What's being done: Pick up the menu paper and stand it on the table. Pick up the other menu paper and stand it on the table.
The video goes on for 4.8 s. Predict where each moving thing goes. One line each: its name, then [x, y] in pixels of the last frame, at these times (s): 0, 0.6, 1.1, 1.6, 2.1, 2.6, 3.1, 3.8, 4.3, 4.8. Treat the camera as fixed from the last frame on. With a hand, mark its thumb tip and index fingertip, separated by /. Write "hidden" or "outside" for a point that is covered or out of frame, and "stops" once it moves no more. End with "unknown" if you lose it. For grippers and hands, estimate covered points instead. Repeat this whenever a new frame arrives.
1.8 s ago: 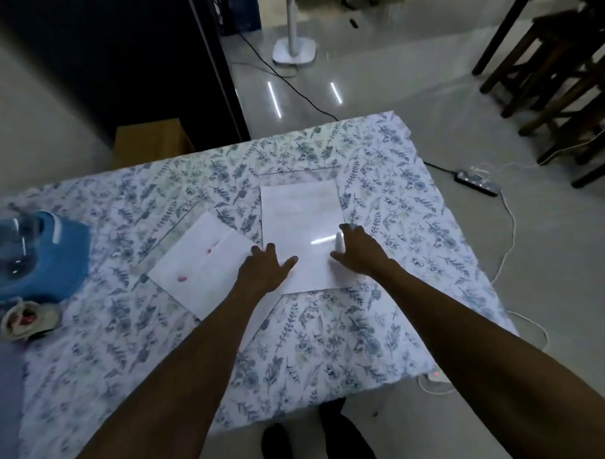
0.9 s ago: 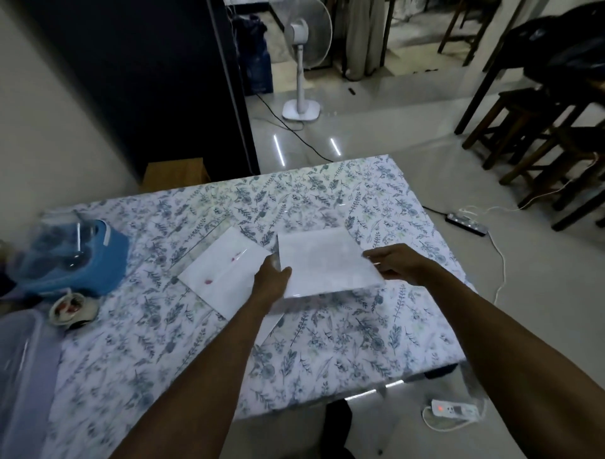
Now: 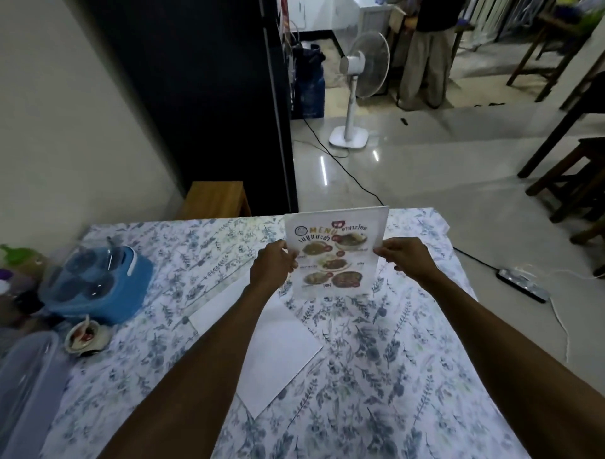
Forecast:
Chinese food menu stand: [257, 341] [257, 341] [257, 341] [240, 340] [233, 347] [199, 388] [172, 360] [198, 276] [204, 270] [210, 271]
left hand: [294, 252]/[296, 257] [300, 242]/[296, 251] [277, 277]/[270, 273] [225, 343]/[221, 337] [213, 376]/[206, 371] [160, 389]/[156, 388] [122, 359]/[120, 350] [158, 249]/[157, 246] [165, 247]/[163, 244] [181, 291]/[171, 283]
right hand: [376, 249]/[376, 250] [369, 246]/[372, 249] [349, 279]/[364, 270] [280, 337]/[296, 327] [277, 371]/[292, 356] [271, 422]/[253, 404] [229, 354]/[236, 345] [238, 246]/[245, 248] [239, 244]/[248, 246] [239, 245]/[251, 247]

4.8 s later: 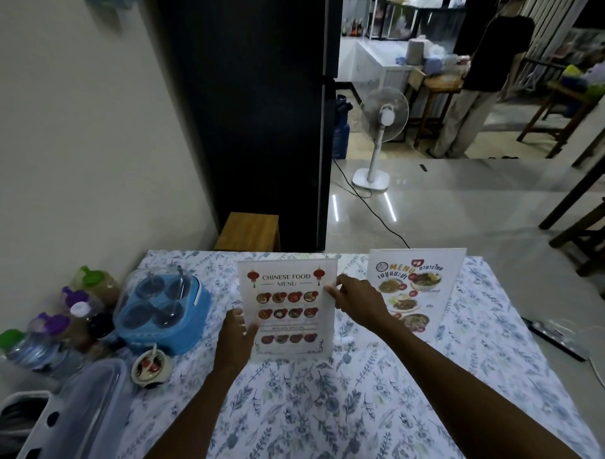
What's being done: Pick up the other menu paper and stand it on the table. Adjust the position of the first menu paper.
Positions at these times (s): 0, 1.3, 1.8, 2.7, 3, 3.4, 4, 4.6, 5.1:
Thai food menu stand: [410, 295] [410, 295] [410, 295] [410, 295] [406, 295] [405, 294] [476, 236] [471, 228] [470, 225]
left hand: [257, 326]/[246, 316] [313, 352]/[282, 322] [399, 369]/[360, 327] [384, 332]/[351, 308] [378, 332]/[364, 320] [371, 324]/[365, 325] [443, 265]/[433, 265] [441, 253]/[433, 253] [440, 254]/[430, 257]
right hand: [326, 285]/[333, 287] [404, 342]/[409, 332] [458, 357]/[470, 343] [439, 333]/[467, 311] [438, 329]/[449, 307] [438, 323]/[434, 315] [506, 266]/[505, 259] [494, 257]/[495, 254] [492, 258]/[494, 261]

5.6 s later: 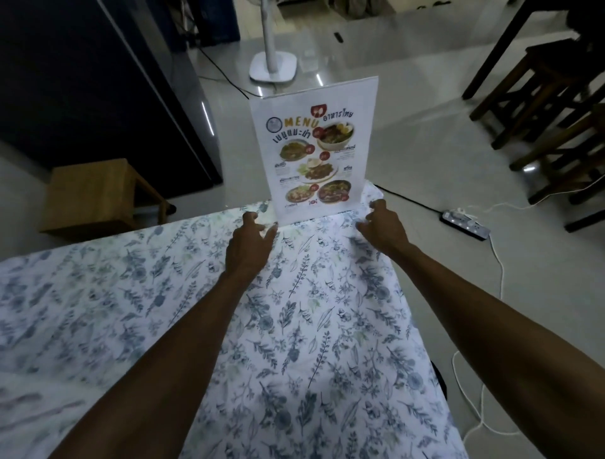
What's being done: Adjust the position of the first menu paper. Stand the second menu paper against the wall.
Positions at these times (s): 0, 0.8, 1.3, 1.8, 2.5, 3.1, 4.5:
Chinese food menu stand: [33, 412] [33, 412] [33, 412] [18, 380] [25, 386] outside outside
left hand: [275, 225]/[256, 216] [146, 435]/[139, 413] outside outside outside outside outside
right hand: [358, 225]/[372, 211] [210, 403]/[232, 359] [103, 448]/[130, 390] [90, 414]/[106, 387] [88, 411]/[102, 397] outside/[2, 324] outside

